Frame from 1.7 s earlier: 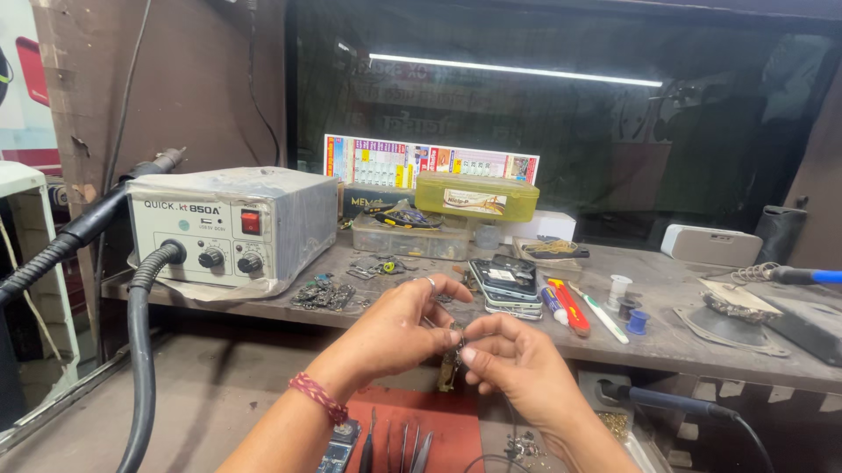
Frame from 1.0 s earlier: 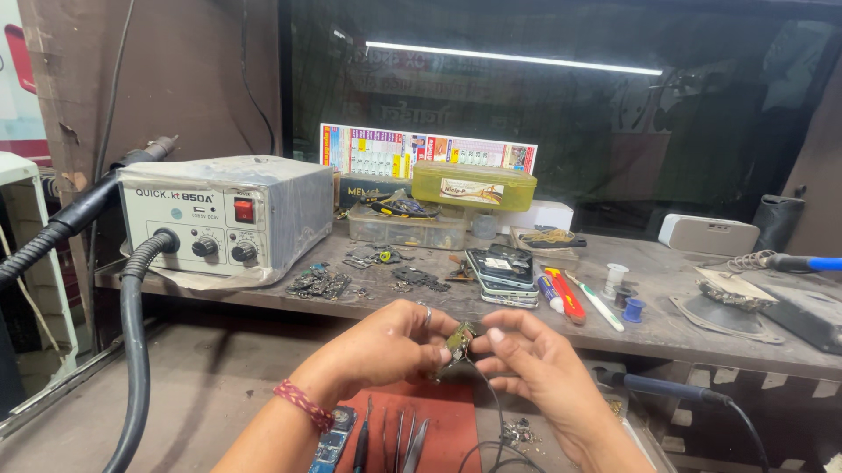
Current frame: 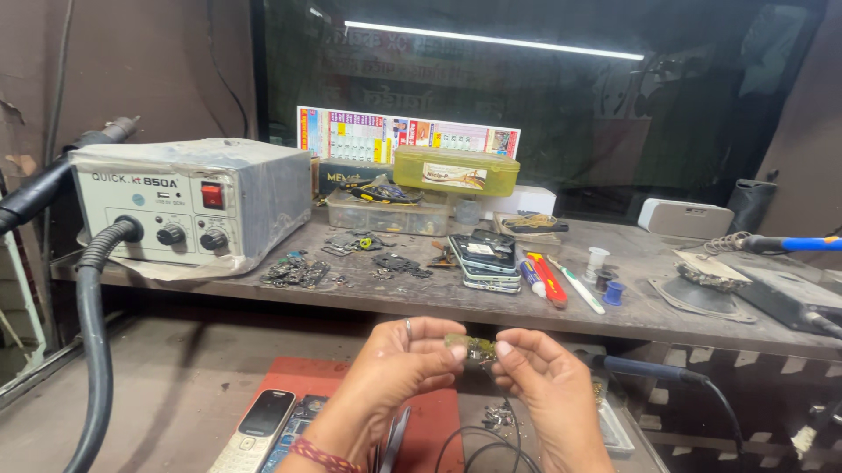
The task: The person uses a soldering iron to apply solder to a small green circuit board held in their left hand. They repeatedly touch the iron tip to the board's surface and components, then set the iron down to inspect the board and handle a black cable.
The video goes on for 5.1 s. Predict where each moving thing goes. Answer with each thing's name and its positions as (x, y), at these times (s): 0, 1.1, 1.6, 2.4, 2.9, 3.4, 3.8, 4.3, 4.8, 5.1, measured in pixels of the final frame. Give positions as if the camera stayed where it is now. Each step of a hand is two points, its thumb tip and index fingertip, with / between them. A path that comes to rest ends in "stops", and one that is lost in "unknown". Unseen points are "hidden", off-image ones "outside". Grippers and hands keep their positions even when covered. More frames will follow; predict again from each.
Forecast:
small green circuit board with black cable: (471, 348) (500, 359) (496, 366) (493, 375) stops
dark blue-grey soldering iron: (647, 369) (642, 360) (682, 372) (621, 358) (633, 362) (657, 365) (636, 379) (668, 385) (621, 372) (611, 368)
left hand: (461, 349)/(458, 335) (486, 356)/(479, 350) (482, 361)/(477, 355) (480, 366)/(481, 368) stops
right hand: (502, 345)/(498, 339) (608, 362)/(615, 345) (657, 365)/(664, 357) (607, 362)/(604, 359) (611, 363)/(612, 361) (621, 365)/(637, 360) (600, 371)/(624, 369) (627, 373)/(651, 375) (596, 366)/(608, 361) (591, 367)/(599, 359)

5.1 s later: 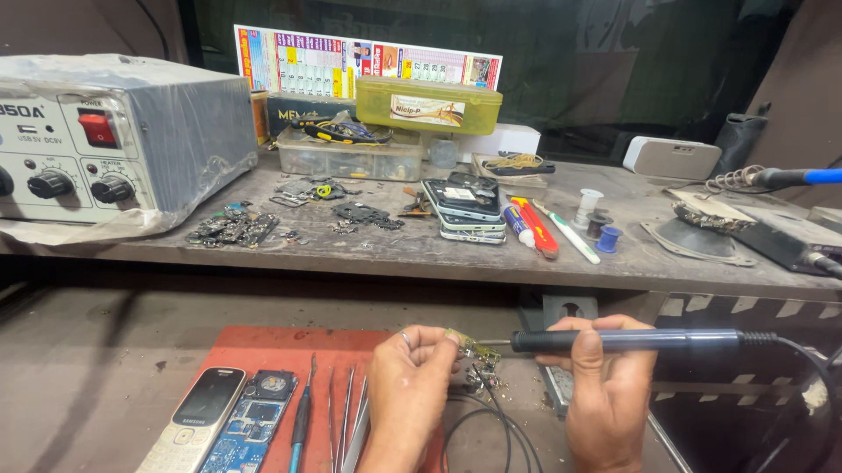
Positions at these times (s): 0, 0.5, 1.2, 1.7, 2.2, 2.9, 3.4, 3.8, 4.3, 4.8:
right hand: (589, 333)/(596, 322) (581, 332)/(590, 322) (574, 334)/(582, 325) (573, 332)/(580, 327) (574, 332)/(581, 327) (577, 337)/(581, 332) (583, 335)/(584, 329) (580, 337)/(580, 330) stops

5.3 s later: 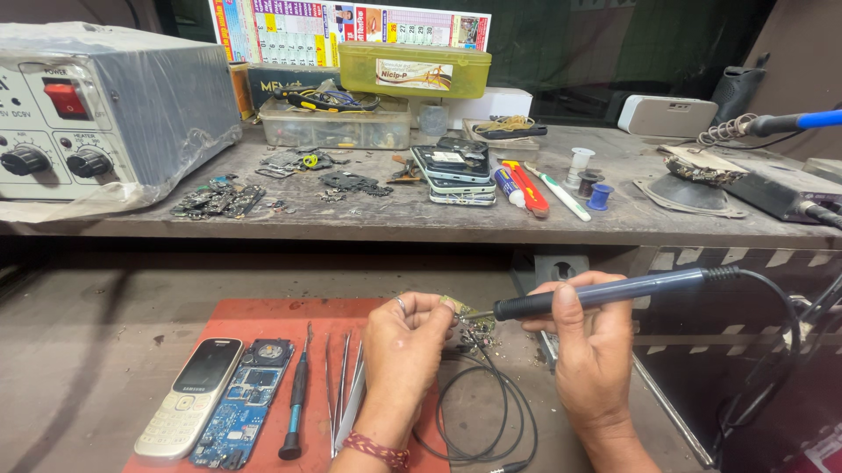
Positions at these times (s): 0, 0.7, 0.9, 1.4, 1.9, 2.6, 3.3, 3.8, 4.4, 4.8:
dark blue-grey soldering iron: (599, 294) (677, 306) (690, 311) (682, 307) (680, 305) (655, 297) (640, 298) (650, 299) (673, 301) (677, 304)
right hand: (565, 287)/(567, 285) (641, 286)/(658, 282) (652, 288)/(673, 287) (647, 284)/(677, 281) (637, 284)/(663, 280) (614, 284)/(630, 289) (599, 286)/(615, 290) (607, 285)/(623, 294) (626, 289)/(648, 295) (632, 290)/(652, 296)

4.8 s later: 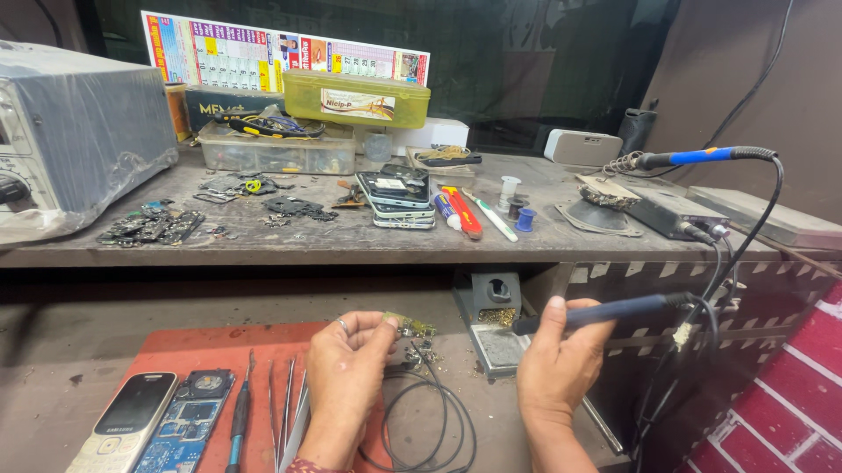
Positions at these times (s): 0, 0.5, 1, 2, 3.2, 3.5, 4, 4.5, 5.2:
dark blue-grey soldering iron: (592, 313) (560, 304) (521, 295) (521, 297) (521, 297) (532, 299) stops
right hand: (556, 302)/(573, 307) (536, 289)/(538, 287) (493, 286)/(496, 282) (491, 288)/(494, 287) (492, 289)/(493, 289) (506, 287)/(506, 286) (509, 289)/(511, 288) (509, 289)/(512, 292) (502, 288)/(508, 290)

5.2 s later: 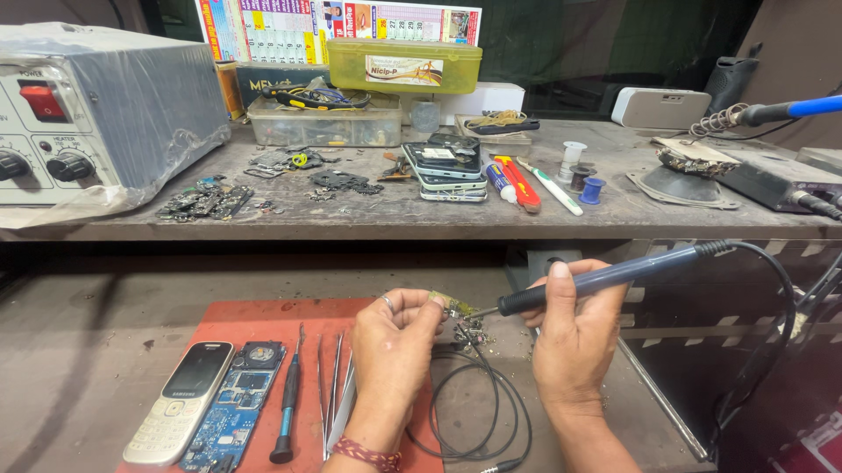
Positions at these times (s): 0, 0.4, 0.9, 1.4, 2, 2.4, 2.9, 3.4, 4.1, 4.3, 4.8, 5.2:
dark blue-grey soldering iron: (597, 280) (601, 275) (602, 277) (600, 275) (599, 278) (600, 277) (665, 283) (696, 295) (655, 283) (647, 283) (645, 280) (651, 278)
right hand: (559, 266)/(566, 269) (559, 263)/(572, 270) (559, 262)/(572, 271) (560, 263)/(571, 269) (559, 264)/(569, 272) (560, 264)/(569, 270) (628, 262)/(637, 270) (653, 270)/(668, 273) (610, 272)/(628, 274) (603, 271)/(617, 277) (599, 272)/(609, 276) (604, 269)/(618, 276)

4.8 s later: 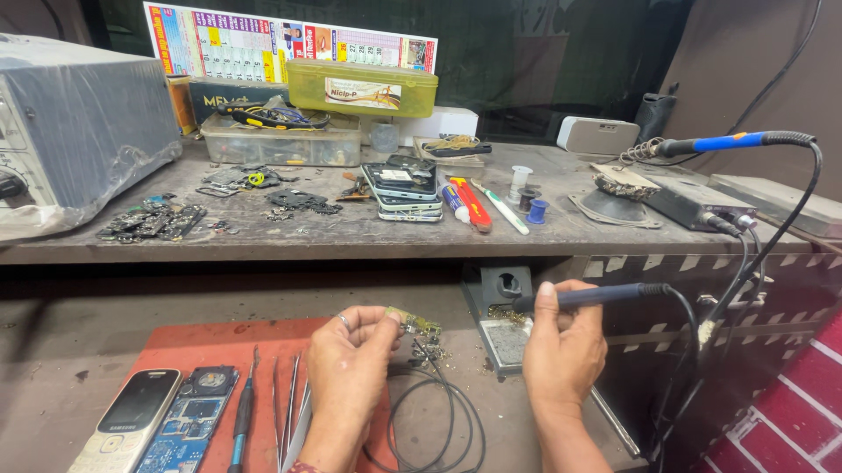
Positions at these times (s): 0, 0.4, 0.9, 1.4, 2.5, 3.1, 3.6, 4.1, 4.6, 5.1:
dark blue-grey soldering iron: (587, 297) (592, 295) (592, 295) (600, 302) (569, 298) (556, 297) stops
right hand: (546, 289)/(556, 294) (551, 287)/(564, 293) (557, 286)/(567, 294) (569, 290)/(569, 295) (547, 290)/(539, 282) (533, 289)/(525, 287) stops

